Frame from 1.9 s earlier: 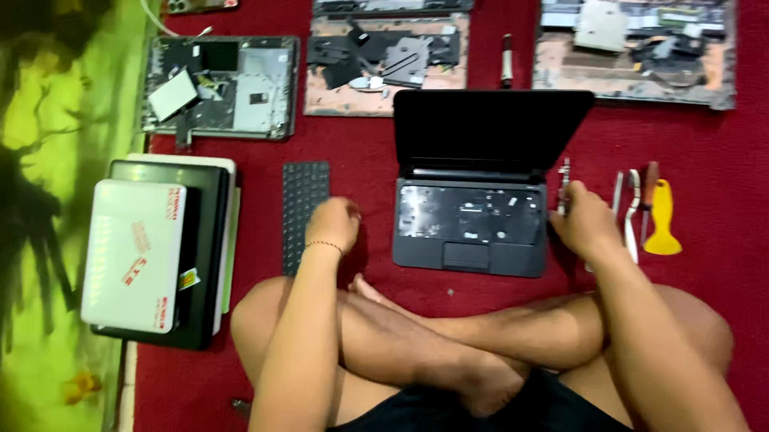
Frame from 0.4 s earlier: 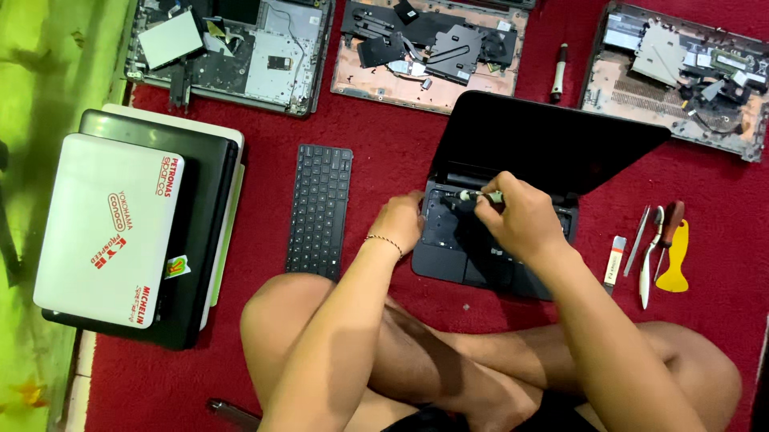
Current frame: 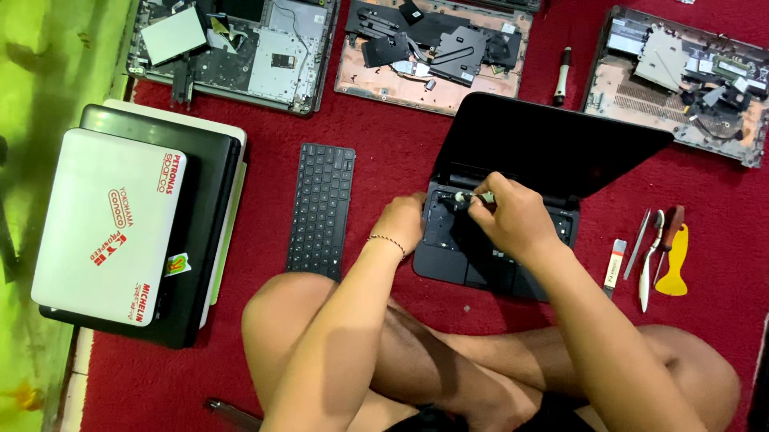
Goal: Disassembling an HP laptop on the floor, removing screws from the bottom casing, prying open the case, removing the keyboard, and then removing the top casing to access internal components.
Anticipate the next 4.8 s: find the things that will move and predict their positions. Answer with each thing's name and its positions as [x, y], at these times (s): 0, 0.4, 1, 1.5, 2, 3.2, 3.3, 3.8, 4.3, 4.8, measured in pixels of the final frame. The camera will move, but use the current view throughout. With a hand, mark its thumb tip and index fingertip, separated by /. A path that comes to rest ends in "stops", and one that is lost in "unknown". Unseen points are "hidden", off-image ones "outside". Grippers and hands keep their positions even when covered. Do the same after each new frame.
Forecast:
black and white precision screwdriver: [477, 198] [457, 194] [448, 189] [438, 190] [439, 194] [453, 187] [449, 191] [447, 192] [470, 191] [488, 188]
left hand: [417, 221]/[424, 202] [421, 221]/[423, 205] [447, 207]/[453, 187] [442, 187]/[438, 189] [457, 202]/[446, 180] [379, 213]/[385, 217] [382, 217]/[387, 220] [385, 217]/[383, 214] [425, 204]/[431, 192] [423, 194]/[428, 190]
right hand: [473, 202]/[479, 193] [454, 193]/[464, 192] [455, 203]/[463, 181] [447, 190]/[457, 169] [451, 198]/[453, 172] [453, 198]/[456, 169] [460, 190]/[458, 169] [462, 195]/[454, 170] [471, 196]/[474, 187] [489, 197]/[494, 185]

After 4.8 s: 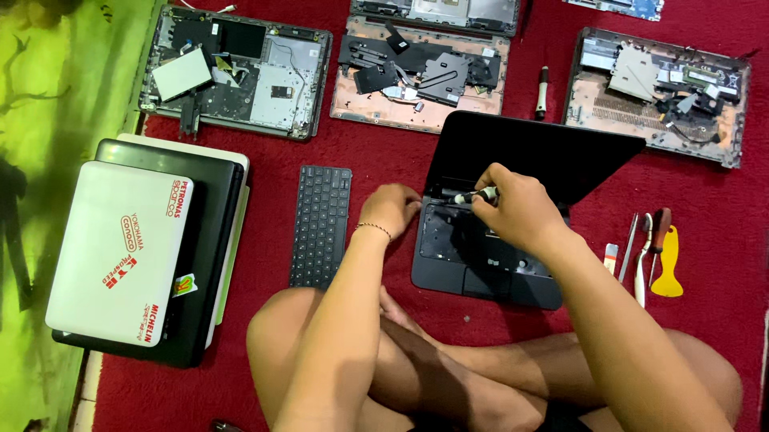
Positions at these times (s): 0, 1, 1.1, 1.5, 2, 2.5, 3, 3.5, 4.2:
black and white precision screwdriver: [476, 196] [466, 206] [459, 206] [453, 215] [457, 204] [457, 206] [462, 206] [461, 206] [470, 203]
left hand: [417, 206]/[422, 202] [394, 202]/[395, 197] [397, 202]/[398, 200] [413, 190]/[415, 193] [429, 205]/[431, 193] [433, 220]/[438, 207] [433, 222]/[440, 208] [429, 220]/[436, 207] [428, 216]/[436, 205]
right hand: [477, 204]/[481, 192] [465, 209]/[470, 200] [465, 204]/[483, 207] [471, 213]/[465, 206] [470, 213]/[463, 189] [474, 213]/[463, 186] [473, 215]/[465, 189] [473, 215]/[463, 186] [473, 209]/[478, 197]

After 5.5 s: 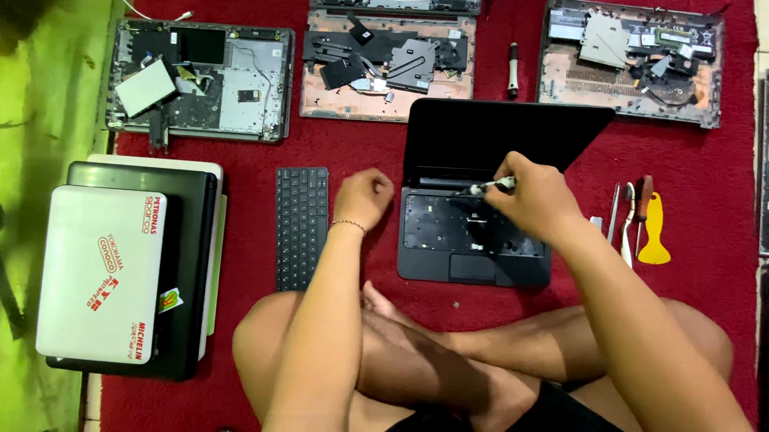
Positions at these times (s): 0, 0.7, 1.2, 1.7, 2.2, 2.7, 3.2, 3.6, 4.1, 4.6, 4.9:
black and white precision screwdriver: [490, 186] [521, 196] [509, 204] [492, 204] [502, 204] [501, 203] [505, 201] [511, 202] [499, 195] [556, 207] [581, 204]
left hand: [391, 190]/[394, 188] [373, 197]/[369, 199] [372, 195]/[368, 197] [371, 197]/[368, 197] [358, 188]/[361, 188] [383, 180]/[378, 195] [397, 194]/[402, 178] [406, 201]/[413, 186] [440, 215]/[445, 202] [388, 186]/[387, 182] [375, 190]/[373, 185]
right hand: [490, 193]/[500, 182] [522, 204]/[531, 193] [506, 213]/[509, 199] [503, 205]/[496, 199] [511, 217]/[497, 176] [511, 209]/[501, 176] [510, 213]/[503, 178] [513, 206]/[517, 196] [509, 200]/[513, 188] [553, 216]/[562, 203] [574, 214]/[587, 206]

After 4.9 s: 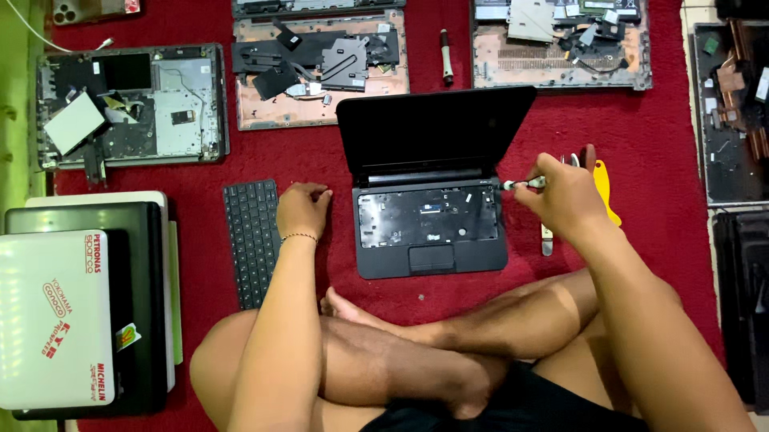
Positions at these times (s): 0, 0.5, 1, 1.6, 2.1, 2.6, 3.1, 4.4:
black and white precision screwdriver: [524, 184] [521, 183] [502, 183] [500, 183] [505, 179] [505, 182] [505, 182] [513, 182]
left hand: [328, 196]/[326, 191] [328, 199]/[326, 194] [322, 200]/[321, 193] [320, 203]/[321, 199] [323, 190]/[325, 192] [328, 185]/[326, 191] [332, 188]/[332, 188] [353, 198]/[355, 189]
right hand: [520, 193]/[530, 185] [519, 191]/[529, 181] [507, 190]/[513, 180] [506, 180]/[502, 155] [513, 182]/[509, 163] [516, 186]/[511, 168] [517, 180]/[515, 165] [519, 193]/[520, 179]

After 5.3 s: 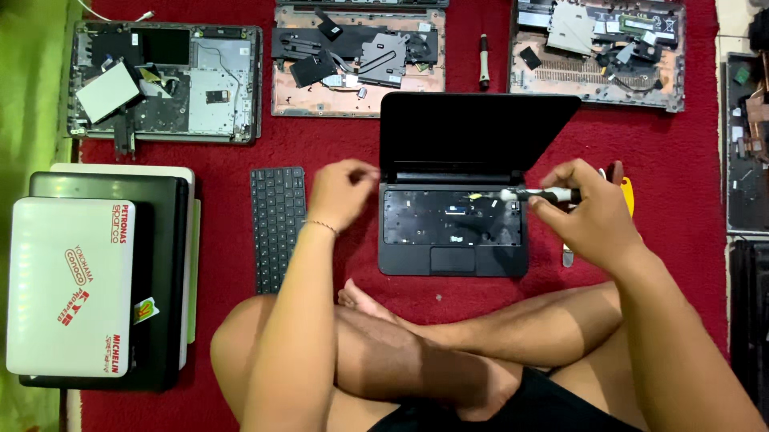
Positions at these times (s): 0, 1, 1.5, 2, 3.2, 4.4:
black and white precision screwdriver: [531, 194] [559, 214] [542, 214] [541, 214] [551, 211] [549, 208]
left hand: [382, 179]/[387, 177] [357, 186]/[354, 179] [383, 202]/[384, 195] stops
right hand: [535, 202]/[550, 191] [562, 222]/[574, 214] [547, 209]/[566, 213] [544, 212]/[547, 199] [553, 217]/[553, 183] [554, 222]/[553, 186]

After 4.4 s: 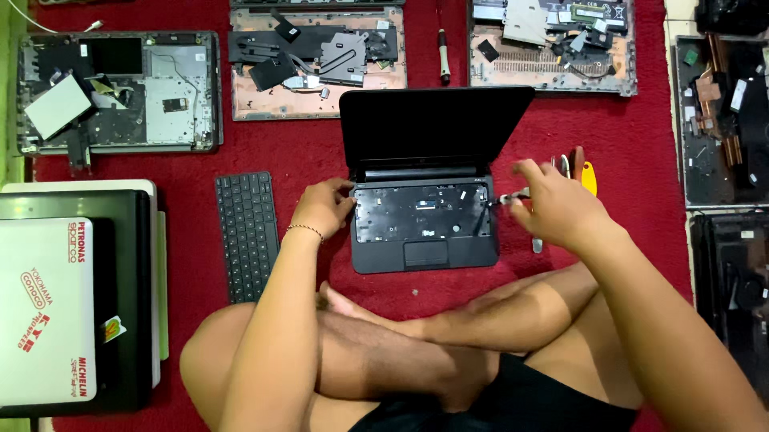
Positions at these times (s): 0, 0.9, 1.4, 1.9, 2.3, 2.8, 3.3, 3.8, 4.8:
black and white precision screwdriver: [514, 196] [515, 196] [515, 196] [493, 196] [524, 201] [517, 202] [502, 201] stops
left hand: [351, 204]/[354, 190] [353, 202]/[353, 189] [392, 206]/[392, 195] [396, 200]/[400, 204] [326, 187]/[327, 183] [321, 192]/[319, 188] [323, 187]/[317, 182] [333, 189]/[330, 183] [347, 210]/[346, 204]
right hand: [519, 209]/[516, 173] [520, 194]/[526, 177] [518, 207]/[525, 199] [496, 200]/[510, 197] [527, 208]/[536, 198] [520, 207]/[529, 198] [506, 206]/[515, 202] [502, 206]/[499, 198] [512, 205]/[503, 178]

